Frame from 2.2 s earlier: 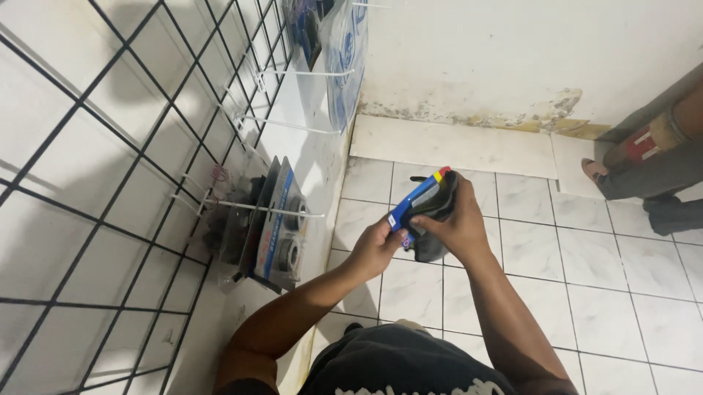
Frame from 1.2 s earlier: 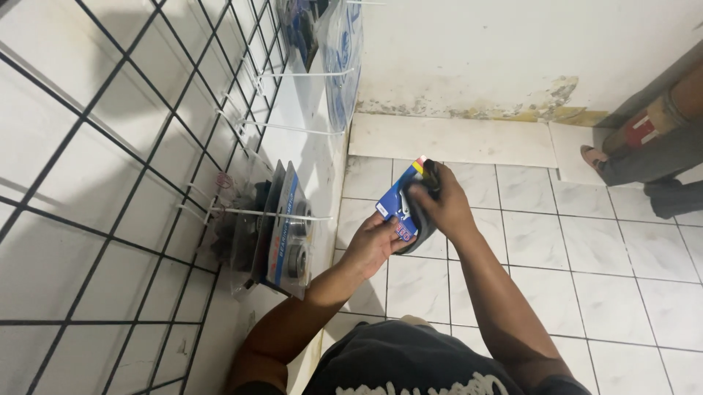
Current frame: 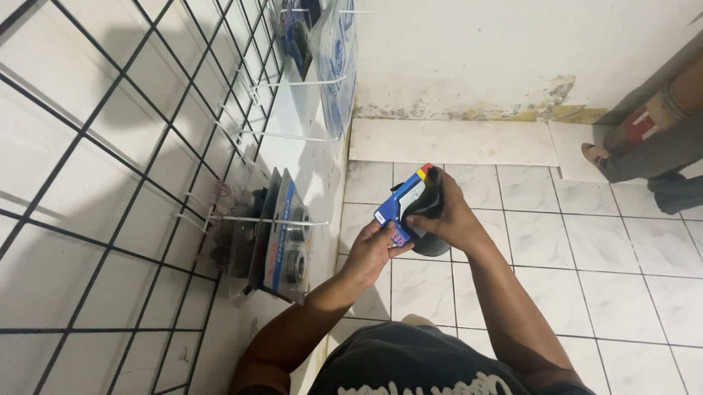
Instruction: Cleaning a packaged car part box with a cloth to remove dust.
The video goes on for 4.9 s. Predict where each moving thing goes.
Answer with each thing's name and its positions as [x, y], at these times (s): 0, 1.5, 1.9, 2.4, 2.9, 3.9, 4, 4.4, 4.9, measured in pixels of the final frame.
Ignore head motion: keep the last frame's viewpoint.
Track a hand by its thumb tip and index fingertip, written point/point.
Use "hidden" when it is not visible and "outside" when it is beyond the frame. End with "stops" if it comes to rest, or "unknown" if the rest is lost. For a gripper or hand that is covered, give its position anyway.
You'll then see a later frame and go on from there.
blue brake pad blister pack: [408, 204] [408, 207] [412, 208] [412, 209] [411, 209] [408, 208] [407, 207] [409, 208] [417, 231]
gray and yellow cloth: [429, 215] [426, 233] [433, 222] [430, 229] [430, 225] [435, 227] [433, 230] [435, 226] [448, 236]
left hand: [390, 221]/[400, 219] [390, 221]/[401, 220] [393, 223]/[404, 221] [394, 223]/[406, 219] [393, 224]/[404, 219] [389, 222]/[397, 216] [387, 220]/[396, 214] [390, 220]/[392, 213] [416, 234]/[410, 237]
right hand: [404, 221]/[432, 168] [423, 213]/[427, 184] [424, 215]/[429, 180] [431, 205]/[433, 176] [425, 214]/[430, 179] [435, 193]/[436, 190] [434, 195]/[435, 191] [431, 198]/[437, 200] [460, 188]/[453, 201]

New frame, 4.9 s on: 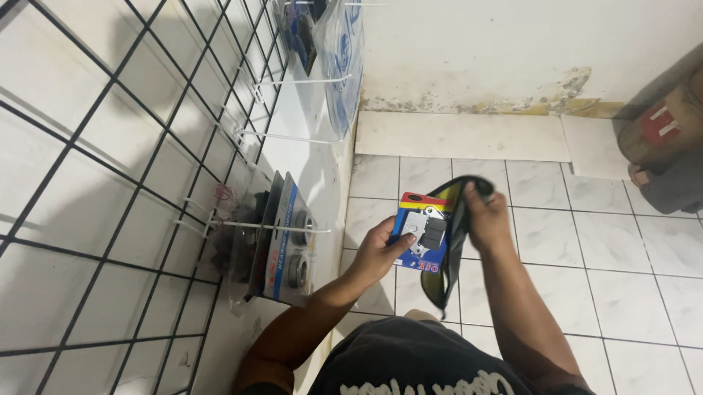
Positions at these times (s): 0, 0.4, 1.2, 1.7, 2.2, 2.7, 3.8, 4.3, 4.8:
blue brake pad blister pack: [422, 232] [423, 245] [420, 254] [419, 243] [422, 247] [429, 247] [444, 241] [440, 228] [429, 212]
gray and yellow cloth: [454, 236] [445, 234] [444, 240] [453, 248] [451, 243] [465, 253] [482, 251] [475, 248] [447, 266]
left hand: [420, 235]/[414, 237] [422, 249]/[423, 245] [421, 253]/[424, 239] [415, 247]/[420, 232] [418, 249]/[424, 237] [423, 247]/[430, 235] [438, 246]/[440, 227] [431, 237]/[432, 219] [415, 222]/[412, 205]
right hand: [467, 186]/[459, 200] [430, 223]/[436, 219] [428, 227]/[435, 222] [441, 230]/[447, 226] [440, 229]/[444, 224] [452, 231]/[458, 227] [467, 224]/[475, 223] [466, 208]/[470, 208] [433, 241]/[439, 228]

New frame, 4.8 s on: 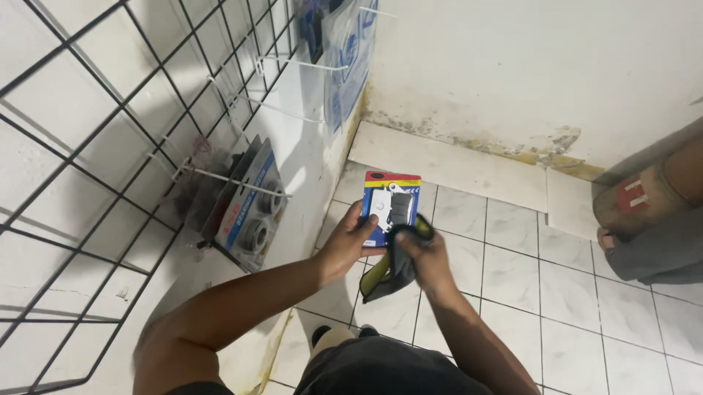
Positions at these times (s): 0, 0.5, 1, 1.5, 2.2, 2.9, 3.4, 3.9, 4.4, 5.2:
blue brake pad blister pack: [390, 210] [393, 208] [398, 214] [405, 212] [401, 236] [399, 221] [403, 224] [392, 224] [395, 222] [404, 221]
gray and yellow cloth: [394, 263] [393, 254] [413, 255] [417, 249] [435, 251] [407, 270] [417, 267] [400, 280] [421, 250] [437, 226]
left hand: [374, 216]/[376, 201] [375, 230]/[369, 197] [377, 238]/[368, 191] [380, 235]/[375, 187] [383, 244]/[393, 198] [377, 234]/[371, 195] [382, 235]/[379, 188] [383, 239]/[376, 205] [382, 231]/[382, 207] [399, 258]/[402, 209]
right hand: [386, 236]/[396, 226] [391, 227]/[398, 223] [414, 223]/[421, 219] [425, 212]/[432, 208] [424, 231]/[429, 226] [414, 235]/[423, 230] [429, 234]/[430, 234] [403, 251]/[410, 246] [431, 220]/[426, 223] [412, 249]/[414, 210]

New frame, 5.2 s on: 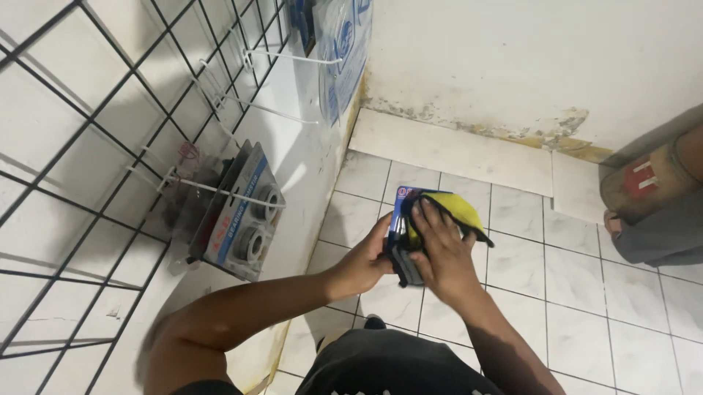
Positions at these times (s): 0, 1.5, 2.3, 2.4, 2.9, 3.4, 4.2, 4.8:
blue brake pad blister pack: [403, 222] [416, 210] [413, 208] [415, 206] [413, 206] [402, 221] [386, 244] [387, 212]
gray and yellow cloth: [437, 226] [430, 247] [428, 244] [427, 243] [426, 245] [421, 247] [416, 239] [413, 231]
left hand: [399, 260]/[401, 209] [388, 256]/[402, 206] [396, 250]/[401, 201] [392, 253]/[401, 204] [386, 253]/[400, 203] [397, 271]/[407, 242] [387, 258]/[402, 216] [386, 240]/[385, 192]
right hand: [413, 251]/[413, 210] [408, 273]/[400, 241] [414, 267]/[410, 232] [417, 261]/[413, 227] [416, 264]/[413, 229] [402, 228]/[404, 188] [425, 210]/[430, 206] [435, 203]/[434, 192]

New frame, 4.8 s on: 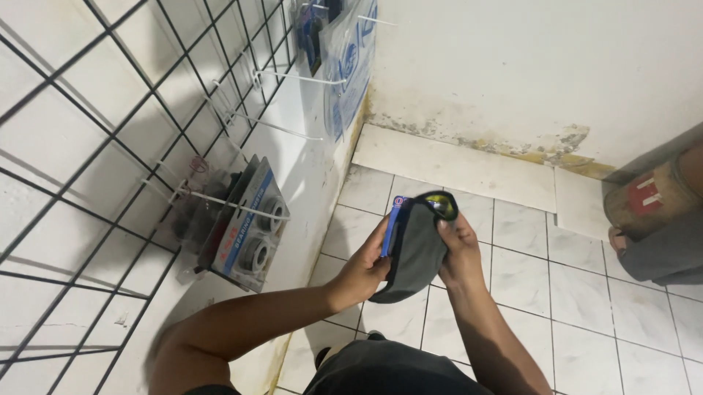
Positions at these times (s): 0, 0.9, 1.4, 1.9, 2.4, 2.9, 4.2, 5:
blue brake pad blister pack: [392, 227] [399, 195] [395, 195] [401, 197] [407, 200] [398, 200] [391, 180] [396, 184]
gray and yellow cloth: [417, 247] [390, 238] [391, 249] [397, 239] [404, 247] [400, 235] [388, 226] [396, 231]
left hand: [391, 256]/[390, 208] [369, 237]/[369, 194] [368, 248]/[368, 196] [376, 254]/[373, 203] [384, 259]/[379, 206] [372, 236]/[368, 199] [367, 231]/[362, 194] [370, 238]/[363, 198]
right hand: [439, 219]/[438, 208] [389, 229]/[416, 197] [386, 224]/[413, 186] [390, 231]/[415, 188] [389, 237]/[414, 206] [397, 226]/[406, 215] [393, 197]/[402, 191] [405, 202]/[407, 199]

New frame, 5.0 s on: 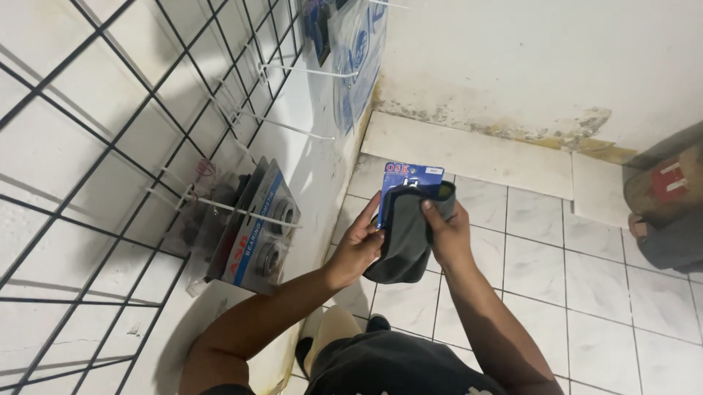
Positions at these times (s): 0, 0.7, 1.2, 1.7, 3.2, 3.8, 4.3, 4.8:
blue brake pad blister pack: [409, 183] [421, 178] [434, 181] [435, 185] [427, 184] [414, 179] [408, 176] [410, 167]
gray and yellow cloth: [409, 233] [416, 221] [430, 230] [454, 209] [422, 237] [427, 228] [420, 227] [420, 223]
left hand: [382, 239]/[374, 198] [397, 220]/[389, 188] [422, 237]/[415, 201] [431, 236]/[423, 194] [392, 223]/[401, 204] [395, 229]/[402, 206] [399, 226]/[403, 199] [402, 226]/[404, 195]
right hand: [419, 203]/[421, 199] [407, 207]/[427, 189] [444, 204]/[470, 168] [431, 224]/[446, 179] [401, 256]/[395, 218] [416, 236]/[407, 196] [406, 226]/[404, 186] [403, 222]/[402, 180]

